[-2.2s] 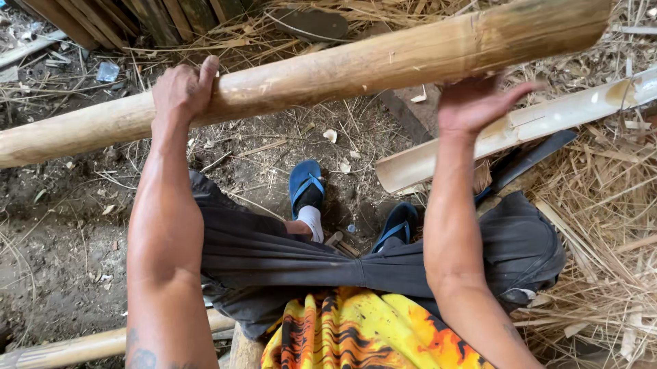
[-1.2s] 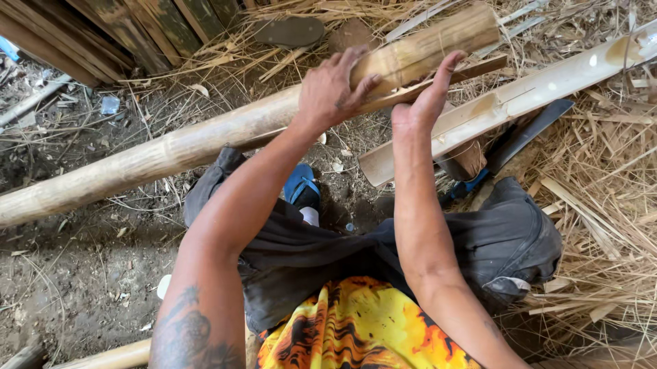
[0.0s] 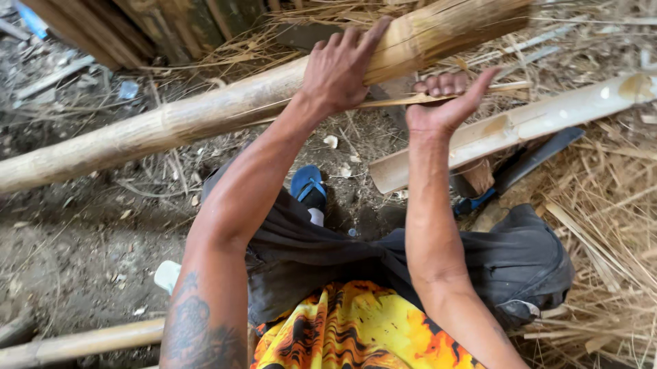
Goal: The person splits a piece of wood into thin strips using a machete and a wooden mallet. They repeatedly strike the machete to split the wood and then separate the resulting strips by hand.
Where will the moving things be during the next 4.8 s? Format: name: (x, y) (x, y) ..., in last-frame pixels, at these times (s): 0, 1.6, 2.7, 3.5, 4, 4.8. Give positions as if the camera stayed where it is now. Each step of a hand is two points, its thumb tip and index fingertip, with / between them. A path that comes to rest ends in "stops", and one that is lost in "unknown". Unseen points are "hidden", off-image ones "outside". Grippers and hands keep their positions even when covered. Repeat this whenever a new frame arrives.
long split bamboo pole: (262, 97) (186, 67) hidden (255, 97) (242, 72) (106, 45)
thin bamboo strip: (318, 111) (248, 136) (218, 140) stops
thin bamboo strip: hidden hidden hidden (291, 111) (279, 98) (234, 151)
left hand: (359, 83)/(382, 14) (323, 16)/outside unknown
right hand: (500, 74)/(461, 96) (497, 78)/(467, 90) (471, 97)/(466, 109) (478, 48)/(457, 63) (478, 69)/(447, 90) (427, 113)/(412, 115)

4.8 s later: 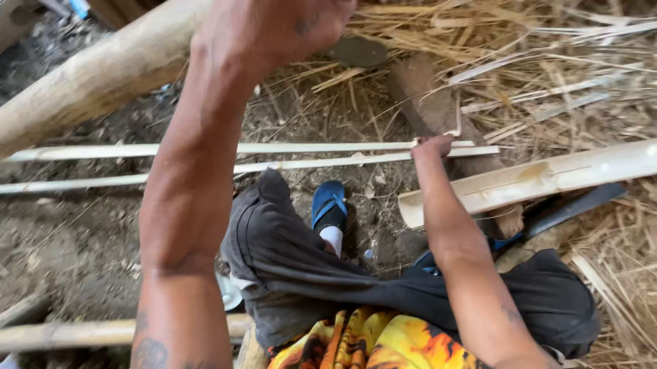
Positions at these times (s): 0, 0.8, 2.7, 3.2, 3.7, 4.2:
long split bamboo pole: (144, 56) hidden (109, 89) (324, 90) (334, 90) (337, 120)
thin bamboo strip: (251, 149) (254, 127) (271, 137) (290, 152) (306, 153) (301, 170)
right hand: (455, 132)/(439, 131) (483, 97)/(453, 101) (419, 107)/(397, 120) (417, 130)/(396, 136) (448, 129)/(427, 132) (510, 101)/(493, 89)

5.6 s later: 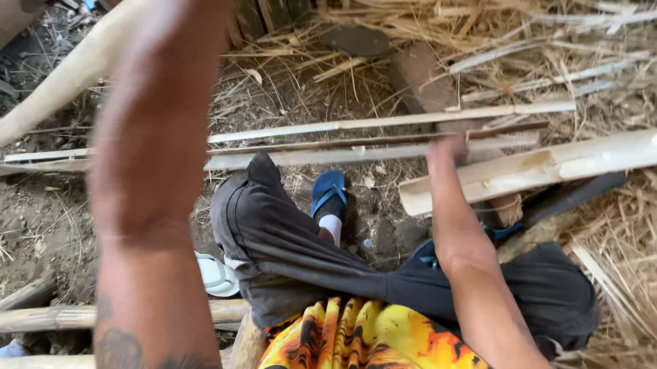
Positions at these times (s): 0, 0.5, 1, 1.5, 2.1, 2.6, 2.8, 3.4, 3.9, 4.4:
long split bamboo pole: hidden (248, 64) (284, 72) (317, 80) (318, 88) hidden hidden hidden (276, 89) (325, 100)
thin bamboo strip: (287, 159) (290, 147) (321, 146) (299, 134) hidden hidden hidden hidden hidden hidden
thin bamboo strip: hidden hidden hidden hidden (375, 110) (290, 119) (270, 136) (284, 148) (315, 138) (291, 159)
right hand: (464, 124)/(458, 118) (494, 97)/(478, 114) (529, 114)/(515, 114) (477, 93)/(470, 86) (511, 94)/(483, 110) (477, 123)/(454, 121) (467, 132)/(446, 131) (469, 145)/(449, 139) (531, 125)/(502, 123) (527, 98)/(492, 86)

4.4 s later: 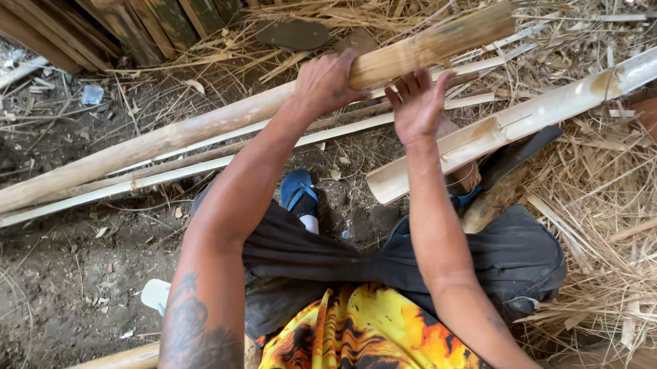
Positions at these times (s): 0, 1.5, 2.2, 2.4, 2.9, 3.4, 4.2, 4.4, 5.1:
long split bamboo pole: (262, 107) (240, 102) (127, 98) (140, 94) (170, 86) (252, 120) (287, 137) (287, 137) hidden
thin bamboo strip: hidden (288, 96) (286, 119) (288, 142) (298, 133) (301, 137) hidden hidden hidden
bundle of bamboo strips: hidden hidden hidden hidden hidden hidden (292, 149) (297, 148) (302, 126)
left hand: (370, 92)/(348, 66) (264, 122)/(237, 94) (251, 43)/(233, 51) unknown
right hand: (450, 75)/(419, 69) (510, 57)/(468, 50) (398, 100)/(377, 111) (399, 125)/(381, 120) (340, 112)/(325, 113) (312, 134)/(308, 148) (372, 152)/(367, 102) (375, 155)/(368, 104) (394, 96)/(371, 84)

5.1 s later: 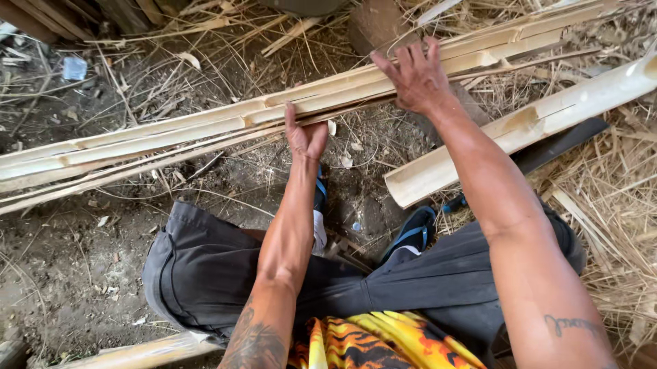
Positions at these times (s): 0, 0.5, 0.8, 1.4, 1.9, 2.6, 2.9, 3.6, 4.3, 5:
bundle of bamboo strips: (298, 108) (258, 57) outside outside (487, 72) (475, 56) (441, 18) (399, 25) (445, 65) (445, 65)
hollow half bamboo section: (529, 123) (529, 123) (529, 123) (529, 123) (529, 123) (529, 123) (529, 123) (529, 123) (503, 141) (469, 96)
machete with blue handle: (539, 154) (539, 154) (539, 154) (539, 154) (539, 154) (539, 154) (539, 154) (539, 154) (513, 161) (557, 139)
left hand: (287, 105)/(296, 87) (240, 38)/(236, 13) unknown
right hand: (404, 69)/(377, 56) (363, 42)/(385, 6) outside (342, 36)/(369, 1) (435, 43)/(429, 46) (453, 41)/(448, 42) (441, 20)/(433, 25) (521, 107)/(517, 107) (445, 194)/(462, 194) (530, 147)/(520, 161)

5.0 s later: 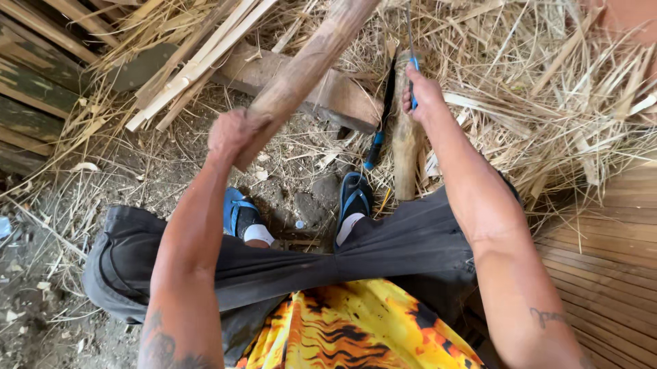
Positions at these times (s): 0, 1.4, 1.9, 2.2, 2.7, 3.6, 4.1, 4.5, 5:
hollow half bamboo section: (318, 56) (159, 21) (110, 23) (121, 15) outside outside outside outside outside
machete with blue handle: (411, 46) (331, 35) (243, 64) (183, 76) (239, 60) (333, 1) (293, 182) (278, 203) (366, 13)
left hand: (269, 118)/(248, 125) (164, 41)/(171, 46) (114, 5)/(125, 30) (127, 2)/(138, 24) outside/(147, 12) outside outside outside (178, 5)/outside
right hand: (410, 66)/(411, 82) (375, 86)/(382, 77) (356, 66)/(367, 58) (322, 79)/(338, 75) (332, 94)/(347, 92) (454, 6)/(472, 4) (422, 73)/(438, 81) (391, 89)/(406, 89) (437, 54)/(449, 51)

